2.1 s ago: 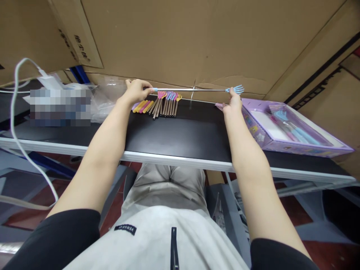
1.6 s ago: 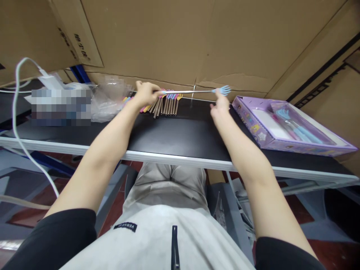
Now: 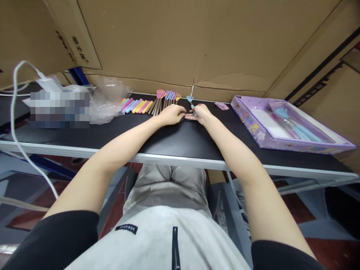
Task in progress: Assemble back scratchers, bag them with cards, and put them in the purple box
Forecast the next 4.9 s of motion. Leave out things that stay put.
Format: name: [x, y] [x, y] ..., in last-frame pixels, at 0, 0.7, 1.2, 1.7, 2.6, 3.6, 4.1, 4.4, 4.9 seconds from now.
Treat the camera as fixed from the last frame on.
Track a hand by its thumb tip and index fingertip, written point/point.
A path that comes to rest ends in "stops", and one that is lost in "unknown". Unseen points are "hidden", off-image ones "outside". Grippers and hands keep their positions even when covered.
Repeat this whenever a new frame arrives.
blue telescopic back scratcher: [192, 108] [198, 109] [195, 110] [198, 111] stops
left hand: [182, 114]/[186, 114] [181, 118]/[184, 120] [181, 119]/[184, 122] [182, 120]/[185, 122] [121, 105]/[119, 100] [116, 96]/[100, 83] unknown
right hand: [190, 109]/[190, 105] [196, 111]/[200, 113] [195, 114]/[198, 111] [199, 115]/[194, 109] [193, 111]/[195, 109] stops

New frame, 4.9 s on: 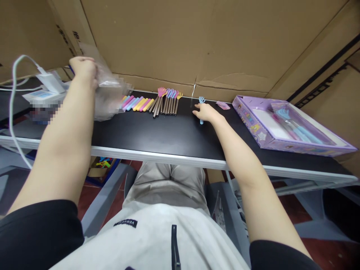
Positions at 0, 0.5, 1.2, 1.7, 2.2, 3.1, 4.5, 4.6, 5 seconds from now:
long clear plastic bag: [101, 67] [153, 69] [174, 81] [166, 91] [166, 92] [169, 91] [167, 101] [166, 101] [162, 102]
left hand: [103, 70]/[94, 60] [159, 78]/[150, 63] [172, 98]/[177, 86] [153, 84]/[147, 74] [151, 83]/[149, 77] unknown
right hand: [193, 112]/[194, 107] [187, 98]/[188, 96] [194, 92]/[195, 95] [189, 102]/[190, 100] [192, 102]/[193, 99] [191, 101]/[193, 98] [184, 104]/[185, 103] [187, 103]/[188, 103] [194, 103]/[196, 103]

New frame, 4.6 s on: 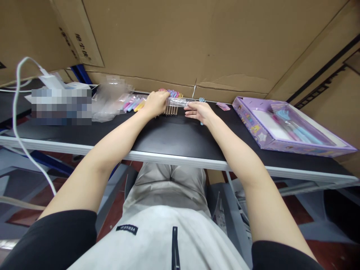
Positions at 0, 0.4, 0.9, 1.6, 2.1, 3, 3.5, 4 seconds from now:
blue telescopic back scratcher: [202, 110] [203, 112] [204, 112] hidden hidden [184, 105] [176, 107] [173, 105]
long clear plastic bag: [167, 102] [163, 103] [156, 102] [153, 102] [153, 102] [158, 105] [161, 105] [163, 104]
left hand: [165, 103]/[171, 99] [162, 102]/[167, 102] [158, 100]/[161, 101] [156, 101]/[159, 101] [158, 101]/[160, 101] [161, 106]/[165, 104] [164, 107]/[168, 105] [165, 106]/[169, 105]
right hand: [187, 104]/[188, 104] [195, 104]/[197, 104] [206, 116]/[207, 115] unknown

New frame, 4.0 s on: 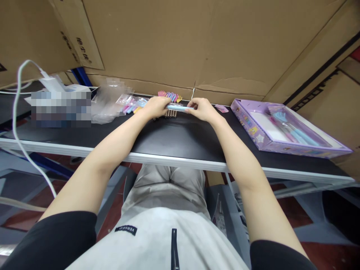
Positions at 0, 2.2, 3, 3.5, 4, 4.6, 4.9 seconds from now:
blue telescopic back scratcher: [172, 107] [196, 113] [197, 114] [197, 114] [195, 114] [192, 115] [191, 115]
long clear plastic bag: [162, 106] [197, 112] [198, 113] [198, 113] [196, 113] [193, 114] [193, 114]
left hand: [164, 108]/[169, 107] [94, 105]/[73, 96] [91, 107]/[72, 98] [98, 90]/[84, 82] [178, 110]/[181, 108] [192, 129]/[193, 120] [190, 128]/[191, 121]
right hand: [181, 112]/[186, 110] [199, 120]/[198, 116] [201, 117]/[201, 116] [201, 118]/[201, 120] [199, 118]/[199, 121] [196, 118]/[194, 120] [196, 118]/[194, 122]

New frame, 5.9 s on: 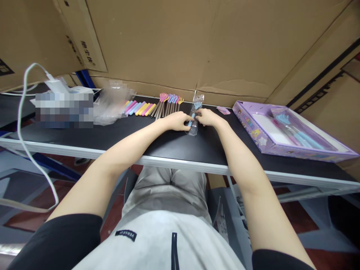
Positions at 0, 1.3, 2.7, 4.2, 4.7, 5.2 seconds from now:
blue telescopic back scratcher: [193, 116] [187, 117] [182, 120] stops
long clear plastic bag: [195, 116] [186, 119] [182, 122] stops
left hand: [188, 128]/[192, 124] [174, 126]/[180, 120] [170, 129]/[174, 125] unknown
right hand: [198, 118]/[193, 117] [224, 109]/[224, 104] [222, 110]/[225, 108] unknown

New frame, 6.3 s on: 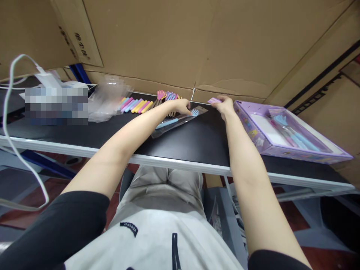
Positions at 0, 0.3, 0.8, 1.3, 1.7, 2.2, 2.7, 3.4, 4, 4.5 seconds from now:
blue telescopic back scratcher: [178, 119] [180, 123] [180, 128] [180, 128] [180, 129] [178, 131] [178, 131] [176, 133] stops
long clear plastic bag: [179, 121] [180, 126] [180, 130] [180, 130] [180, 131] [179, 132] stops
small pink card: [214, 101] [206, 103] [198, 107] [197, 106] [198, 104] [200, 101] [200, 103] [199, 103] stops
right hand: [209, 104]/[213, 98] [205, 108]/[205, 101] [197, 107]/[202, 107] [197, 109]/[202, 107] [197, 107]/[202, 105] [198, 104]/[204, 103] [197, 103]/[203, 100] [195, 98]/[203, 100] [195, 93]/[203, 98] [193, 97]/[203, 102]

